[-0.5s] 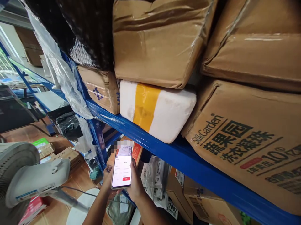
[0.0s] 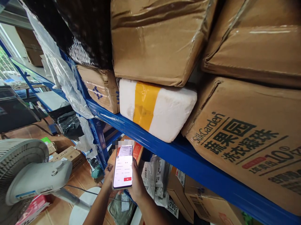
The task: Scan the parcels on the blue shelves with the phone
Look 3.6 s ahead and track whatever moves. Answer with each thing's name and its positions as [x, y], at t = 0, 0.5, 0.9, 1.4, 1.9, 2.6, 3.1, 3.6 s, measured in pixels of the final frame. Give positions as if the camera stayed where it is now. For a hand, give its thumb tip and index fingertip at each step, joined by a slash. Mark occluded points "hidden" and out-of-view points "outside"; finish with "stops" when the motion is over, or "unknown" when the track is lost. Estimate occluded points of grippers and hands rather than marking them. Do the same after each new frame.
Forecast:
smartphone: [123, 166] [128, 171] [136, 176] [153, 193] [158, 200] [165, 214] outside [170, 224]
right hand: [134, 161]/[129, 155] [132, 181]/[131, 158] [136, 194]/[138, 163] [155, 205]/[158, 179] [163, 212]/[162, 184] outside/[167, 193] outside/[170, 202] outside/[171, 200]

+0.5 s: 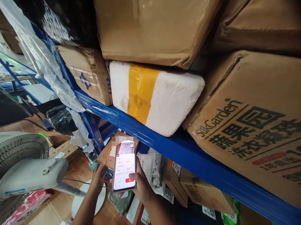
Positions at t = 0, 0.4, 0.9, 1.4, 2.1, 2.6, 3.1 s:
smartphone: [125, 165] [133, 170] [151, 185] [156, 191] [162, 203] [165, 215] [166, 213]
right hand: [129, 175]/[128, 153] [133, 188]/[135, 157] [153, 197]/[155, 171] [160, 203]/[159, 176] [170, 224]/[164, 184] outside/[167, 192] outside/[168, 190]

